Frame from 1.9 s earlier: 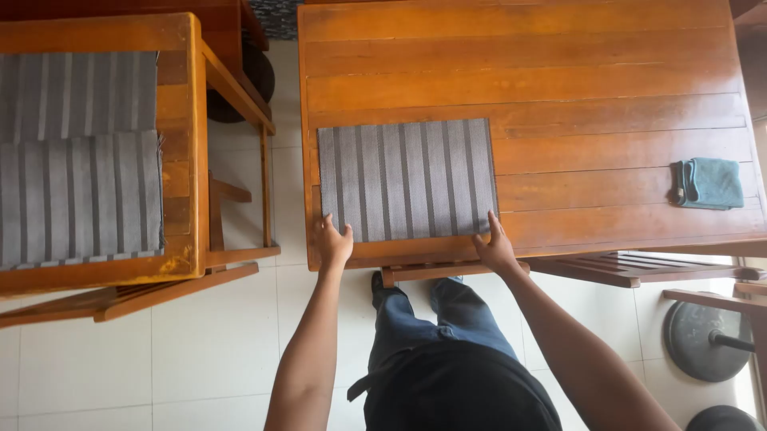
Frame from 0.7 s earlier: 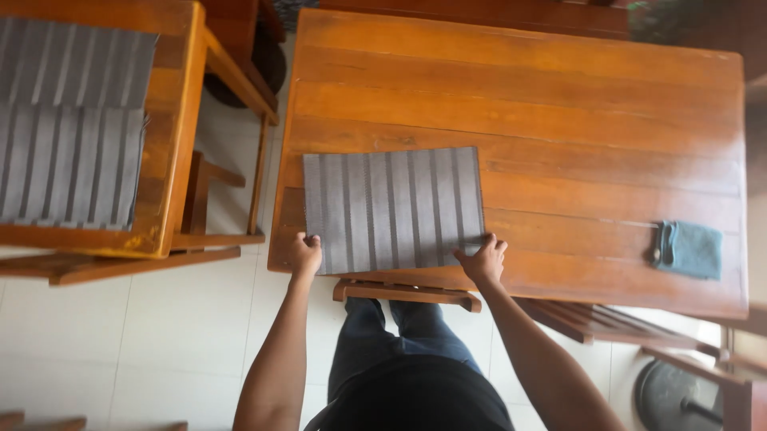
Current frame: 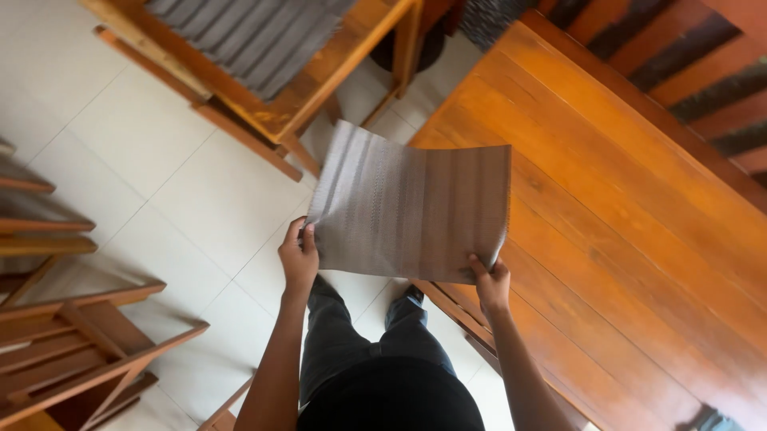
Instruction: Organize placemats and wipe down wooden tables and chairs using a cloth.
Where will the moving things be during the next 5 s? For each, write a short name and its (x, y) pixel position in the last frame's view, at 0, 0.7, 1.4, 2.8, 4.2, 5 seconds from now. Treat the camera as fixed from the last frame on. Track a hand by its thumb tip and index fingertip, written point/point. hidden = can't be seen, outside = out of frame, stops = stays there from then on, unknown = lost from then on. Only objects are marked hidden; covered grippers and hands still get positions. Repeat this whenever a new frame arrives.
gray placemat with dark stripes: (410, 210) (140, 206) (135, 70) (241, 7) (239, 11) outside
left hand: (311, 225)/(309, 219) (31, 271)/(41, 264) (15, 112)/(26, 111) (174, 2)/outside outside outside
right hand: (474, 256)/(473, 255) (218, 212)/(224, 198) (214, 87)/(225, 78) (254, 67)/(285, 81) (264, 61)/(289, 86) (251, 49)/(263, 60)

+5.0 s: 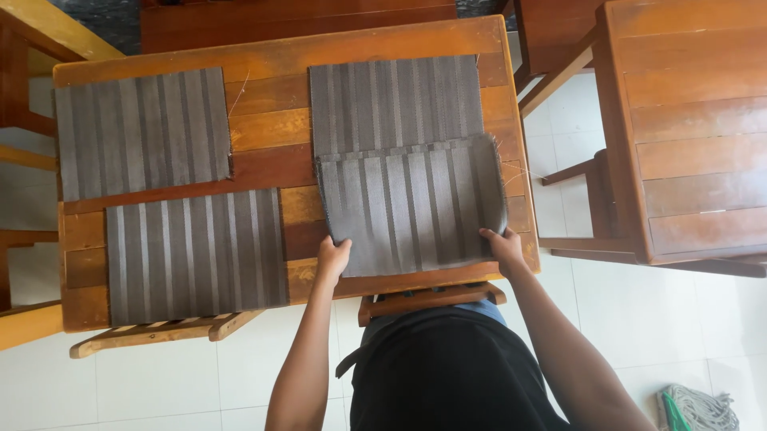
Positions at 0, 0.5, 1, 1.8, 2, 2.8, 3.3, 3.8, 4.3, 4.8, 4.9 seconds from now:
gray placemat with dark stripes: (413, 210) (446, 229) (500, 219) (521, 168) (474, 146) (395, 111) (411, 137) (511, 208) (708, 374) outside outside
left hand: (348, 241)/(346, 242) (378, 242)/(373, 241) (428, 223)/(423, 223) (438, 199)/(433, 200) (388, 179)/(384, 177) (333, 139)/(307, 139) (347, 166)/(322, 163) (439, 199)/(432, 198) (640, 312)/(623, 305) outside outside
right hand: (482, 231)/(486, 228) (515, 261)/(523, 255) (560, 258)/(568, 252) (590, 190)/(592, 182) (545, 165)/(547, 159) (463, 132)/(492, 121) (473, 165)/(494, 160) (565, 257)/(569, 255) outside outside outside

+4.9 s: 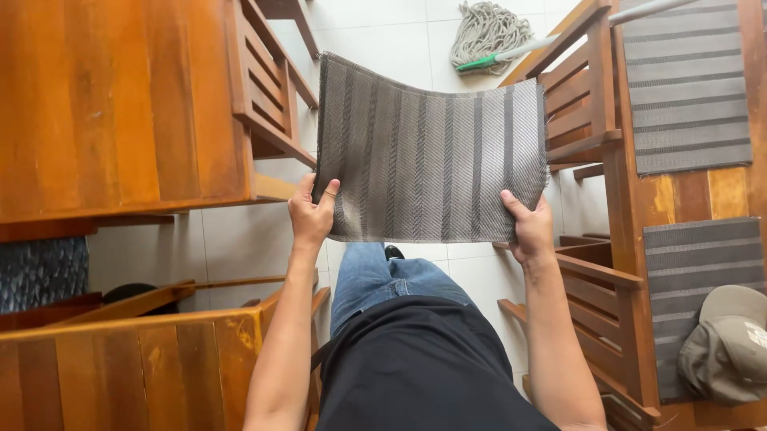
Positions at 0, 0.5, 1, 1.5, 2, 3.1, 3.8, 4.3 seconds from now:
gray placemat with dark stripes: (431, 162) (363, 63) outside outside outside outside outside outside
left hand: (336, 180)/(329, 178) (250, 71)/(245, 76) (161, 5)/(159, 16) outside outside outside outside outside
right hand: (506, 192)/(509, 181) (420, 50)/(428, 36) outside outside outside outside outside outside

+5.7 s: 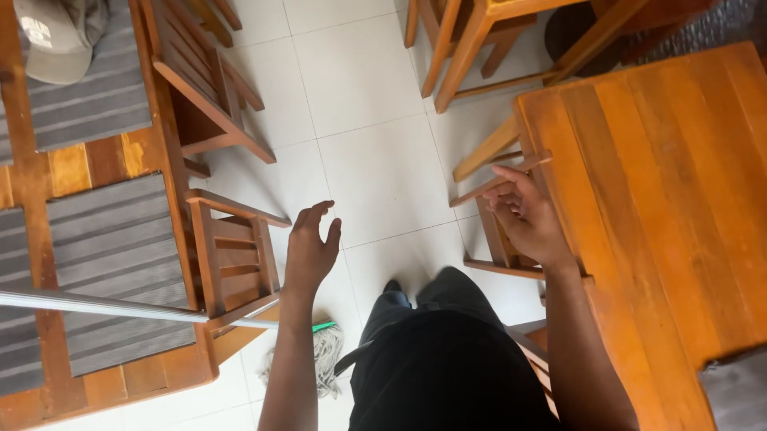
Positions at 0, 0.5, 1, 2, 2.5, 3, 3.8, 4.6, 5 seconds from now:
left hand: (337, 221)/(331, 202) (334, 74)/(330, 60) outside outside outside outside outside outside outside
right hand: (493, 205)/(494, 170) (498, 53)/(496, 26) outside outside outside outside outside outside outside

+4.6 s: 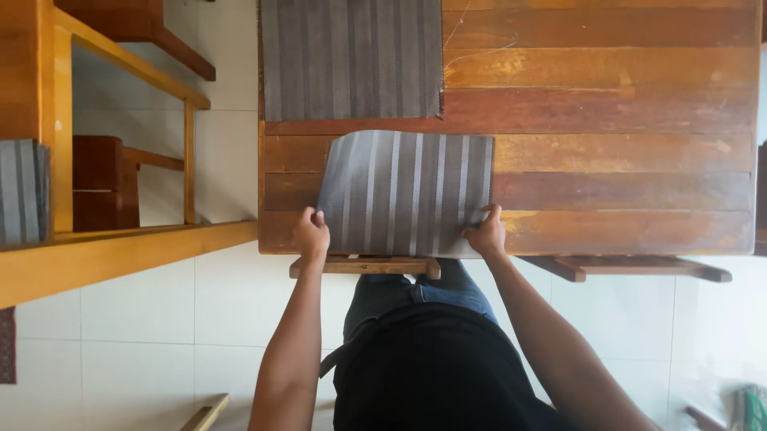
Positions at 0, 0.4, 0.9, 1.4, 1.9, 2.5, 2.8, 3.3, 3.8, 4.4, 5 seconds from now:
gray placemat with light stripes: (407, 194) (410, 165) (359, 102) (346, 54) (345, 57) (386, 113) (446, 173) (628, 380) outside outside outside
left hand: (320, 212)/(316, 212) (321, 199)/(316, 199) (264, 141)/(261, 142) (253, 70)/(249, 69) (277, 81)/(255, 74) (313, 111)/(302, 112) (377, 161)/(373, 156) (570, 304)/(569, 294) outside outside outside
right hand: (463, 234)/(486, 209) (478, 195)/(493, 173) (445, 129)/(443, 102) (420, 78)/(442, 55) (398, 77)/(440, 55) (430, 149)/(461, 149) (488, 220)/(505, 221) outside outside outside outside

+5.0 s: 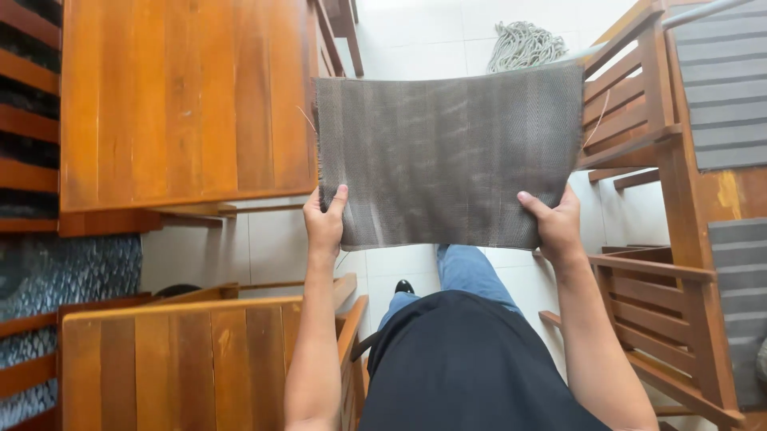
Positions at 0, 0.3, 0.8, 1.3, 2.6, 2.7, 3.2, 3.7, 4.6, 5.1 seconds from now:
gray placemat with light stripes: (446, 162) (486, 57) outside outside outside outside outside outside outside outside
left hand: (343, 187)/(344, 188) (386, 72)/(388, 71) outside outside outside outside outside outside outside outside
right hand: (521, 196)/(531, 176) (569, 78)/(579, 58) outside outside outside outside outside outside outside outside

